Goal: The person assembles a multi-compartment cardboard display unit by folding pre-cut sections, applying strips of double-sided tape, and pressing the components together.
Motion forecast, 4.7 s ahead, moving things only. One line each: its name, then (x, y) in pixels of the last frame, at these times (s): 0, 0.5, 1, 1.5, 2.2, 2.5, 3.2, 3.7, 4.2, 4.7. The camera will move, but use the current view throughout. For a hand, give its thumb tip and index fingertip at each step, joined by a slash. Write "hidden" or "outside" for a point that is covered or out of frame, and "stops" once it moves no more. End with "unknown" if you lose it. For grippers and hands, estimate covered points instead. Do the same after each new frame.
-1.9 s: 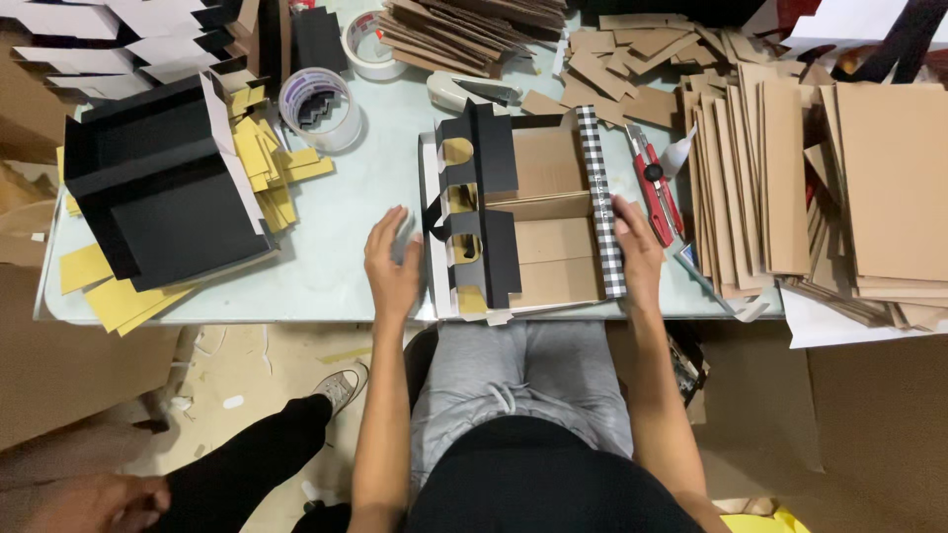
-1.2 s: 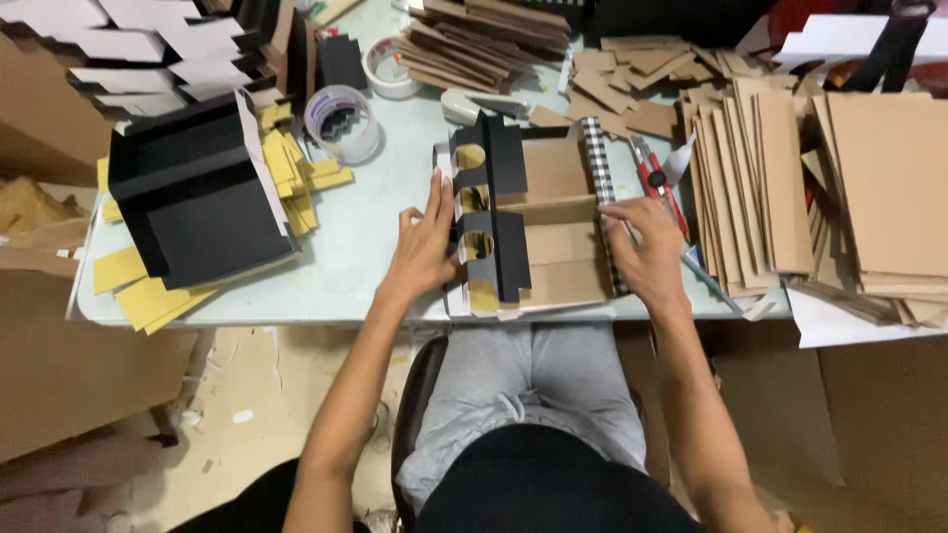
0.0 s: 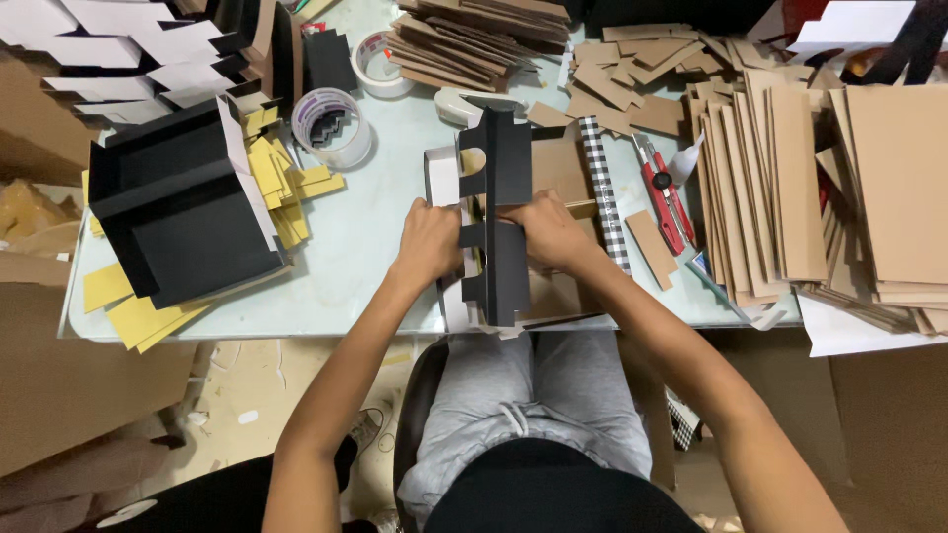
cardboard box with checkered edge and cut-out flap: (530, 222) (529, 218) (525, 225) (521, 227) (518, 223) (516, 223) (515, 226) stops
left hand: (452, 247)/(453, 227) (551, 313)/(508, 208) (414, 282)/(447, 253) (419, 208)/(421, 195) (492, 194)/(498, 192) (496, 198)/(497, 199) (505, 216)/(496, 215) (474, 221)/(469, 216) (468, 243)/(466, 195) (485, 235)/(470, 207)
right hand: (514, 232)/(504, 229) (496, 218)/(492, 197) (542, 203)/(532, 184) (506, 221)/(516, 173) (515, 219)/(524, 189) (535, 279)/(523, 242) (522, 223)/(525, 187) (523, 220)/(525, 202) (514, 224)/(520, 203) (513, 223)/(520, 207)

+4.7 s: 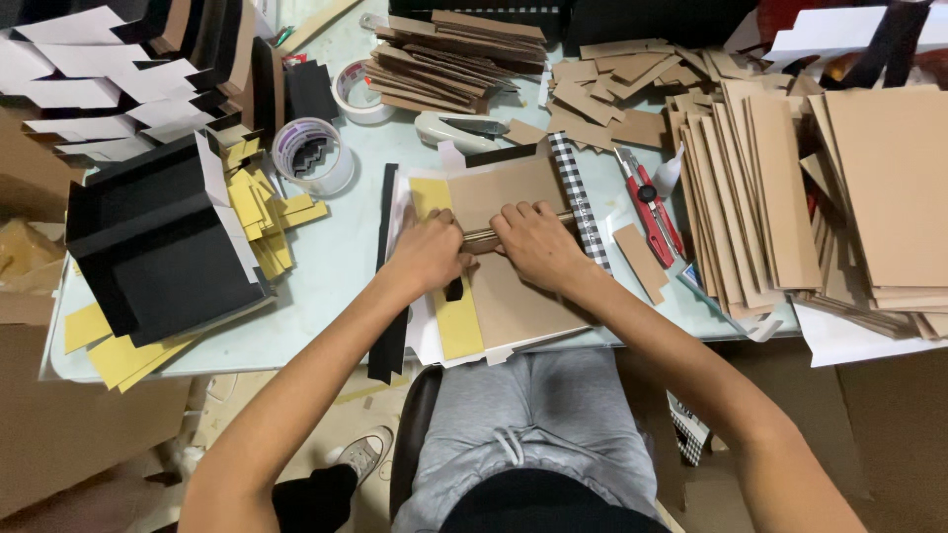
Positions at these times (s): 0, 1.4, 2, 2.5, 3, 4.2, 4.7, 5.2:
cardboard box with checkered edge and cut-out flap: (495, 252) (498, 244) (503, 242) (459, 338) (503, 264) (502, 251) (514, 249) (518, 252)
black two-compartment tray insert: (166, 237) (160, 235) (152, 215) (539, 175) (479, 217) (460, 235) (443, 243) (441, 250)
left hand: (472, 261)/(456, 233) (102, 220)/(53, 200) (65, 209)/(66, 230) (386, 98)/(460, 90) (425, 182)/(414, 191) (453, 223)/(382, 168) (410, 235)/(367, 174) (395, 220)/(372, 197)
right hand: (500, 248)/(506, 232) (532, 229)/(535, 226) (532, 229)/(531, 221) (546, 229)/(550, 229) (539, 228)/(546, 227) (539, 234)/(538, 227) stops

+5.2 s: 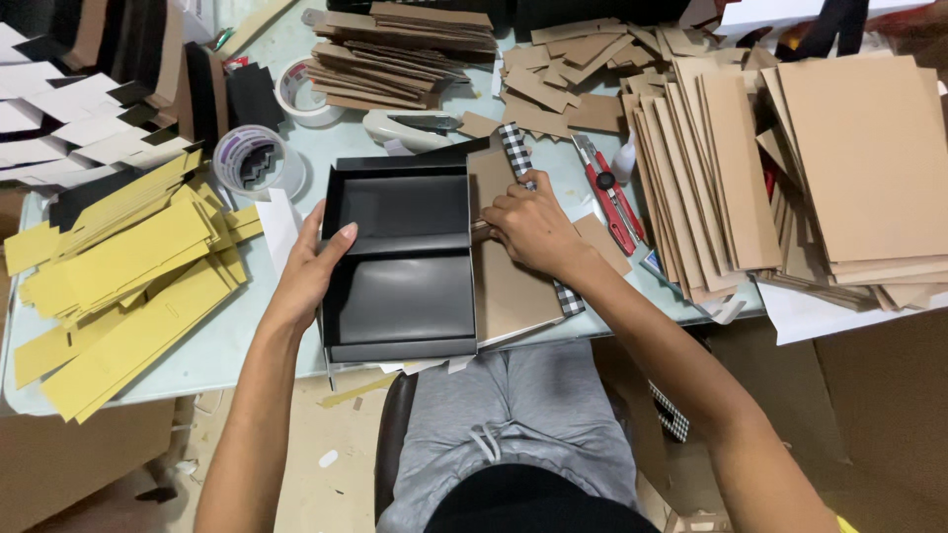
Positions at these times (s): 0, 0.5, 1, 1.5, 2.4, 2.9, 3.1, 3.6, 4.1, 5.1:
black two-compartment tray insert: (400, 252) (415, 237) (422, 237) (431, 242) (444, 245) (451, 253) (451, 255) (455, 257) stops
left hand: (342, 227)/(320, 203) (375, 218)/(338, 174) (392, 217)/(342, 174) (398, 233)/(350, 191) (420, 193)/(386, 104) (454, 175)/(443, 149) (459, 166)/(450, 142) (472, 176)/(457, 153) (481, 188)/(456, 160) (488, 194)/(455, 166)
right hand: (492, 229)/(489, 220) (492, 227)/(489, 218) (497, 230)/(493, 216) (505, 228)/(492, 198) (537, 254)/(537, 174) (545, 245)/(538, 176) stops

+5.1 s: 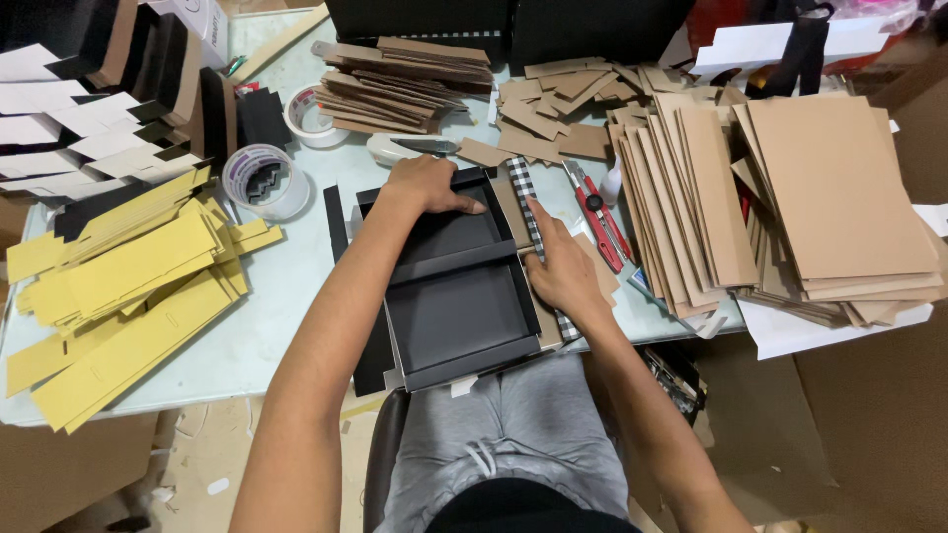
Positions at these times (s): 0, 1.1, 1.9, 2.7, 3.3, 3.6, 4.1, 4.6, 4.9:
left hand: (481, 211)/(451, 186) (374, 303)/(350, 252) (464, 301)/(374, 257) (376, 260)/(347, 265) (419, 254)/(381, 225) (413, 254)/(374, 215) (419, 254)/(377, 213) (435, 244)/(384, 222) (458, 260)/(384, 223)
right hand: (533, 259)/(530, 198) (533, 262)/(529, 200) (532, 263)/(527, 201) (529, 264)/(516, 212) (529, 264)/(513, 248) (528, 265)/(511, 247) (527, 258)/(508, 241) (528, 260)/(516, 239) (528, 256)/(515, 233)

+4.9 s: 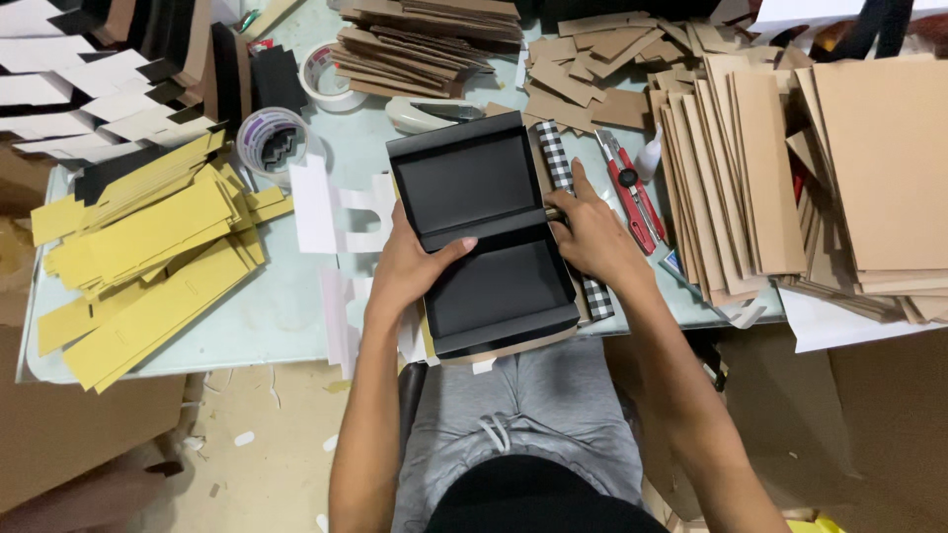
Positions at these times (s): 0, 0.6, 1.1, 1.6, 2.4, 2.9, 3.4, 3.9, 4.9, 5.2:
cardboard box with checkered edge and cut-out flap: (492, 240) (477, 240) (467, 240) (470, 238) (475, 238) (480, 240) (492, 237) (490, 237) (465, 245) (459, 251)
black two-compartment tray insert: (481, 232) (479, 224) (474, 222) (478, 220) (491, 218) (495, 222) (503, 223) (506, 221) (492, 226) (524, 223)
left hand: (481, 234)/(404, 191) (447, 244)/(406, 208) (449, 372)/(440, 341) (478, 352)/(478, 349) (435, 228)/(405, 196) (359, 133)/(385, 141) (404, 118)/(420, 105) (410, 123)/(407, 100) (381, 163)/(392, 153) (412, 242)/(420, 217)
right hand: (556, 231)/(543, 205) (477, 345)/(476, 311) (469, 339)/(474, 313) (469, 335)/(476, 312) (460, 112)/(479, 108) (469, 113)/(493, 113) (466, 116)/(493, 114) (468, 128)/(499, 114) (494, 169)/(515, 136) (540, 186)/(563, 180)

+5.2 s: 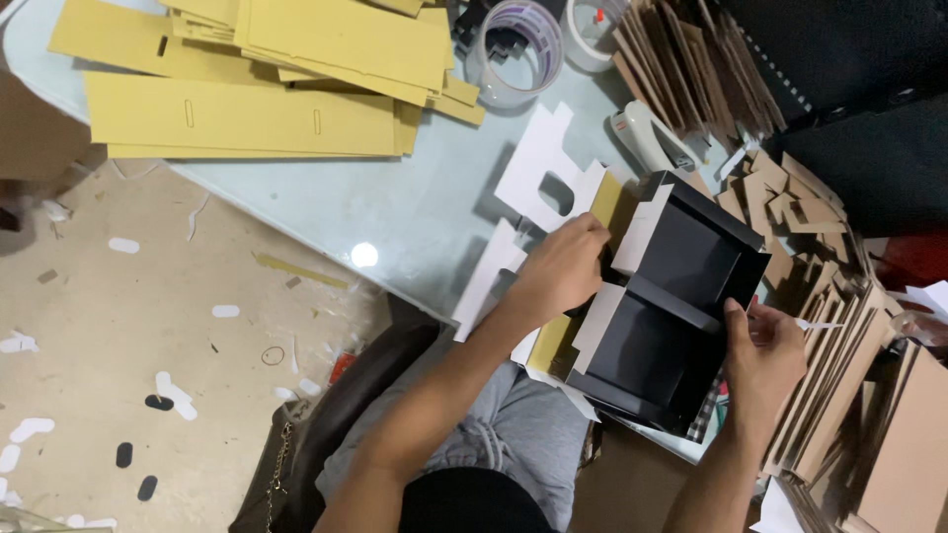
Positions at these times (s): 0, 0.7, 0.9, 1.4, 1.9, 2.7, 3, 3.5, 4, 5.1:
cardboard box with checkered edge and cut-out flap: (630, 303) (620, 294) (616, 292) (652, 299) (661, 304) (686, 340) (676, 337) (715, 354) (698, 335) (641, 314)
black two-compartment tray insert: (667, 305) (678, 309) (672, 307) (674, 298) (677, 300) (673, 321) (649, 313) (731, 352) (681, 320) (650, 320)
left hand: (589, 259)/(607, 238) (598, 273)/(603, 278) (588, 278)/(606, 277) (652, 234)/(653, 182) (755, 232)/(789, 204) (740, 257)/(765, 240) (715, 257)/(731, 238) (777, 301)/(786, 252) (696, 327)/(682, 282) (661, 242)/(637, 189)
right hand: (738, 303)/(751, 309) (754, 280)/(763, 296) (749, 279)/(756, 298) (735, 284)/(753, 294) (761, 315)/(812, 290) (749, 335)/(791, 307) (752, 339)/(792, 310) (781, 366)/(796, 333) (765, 367)/(774, 332) (660, 246)/(687, 209)

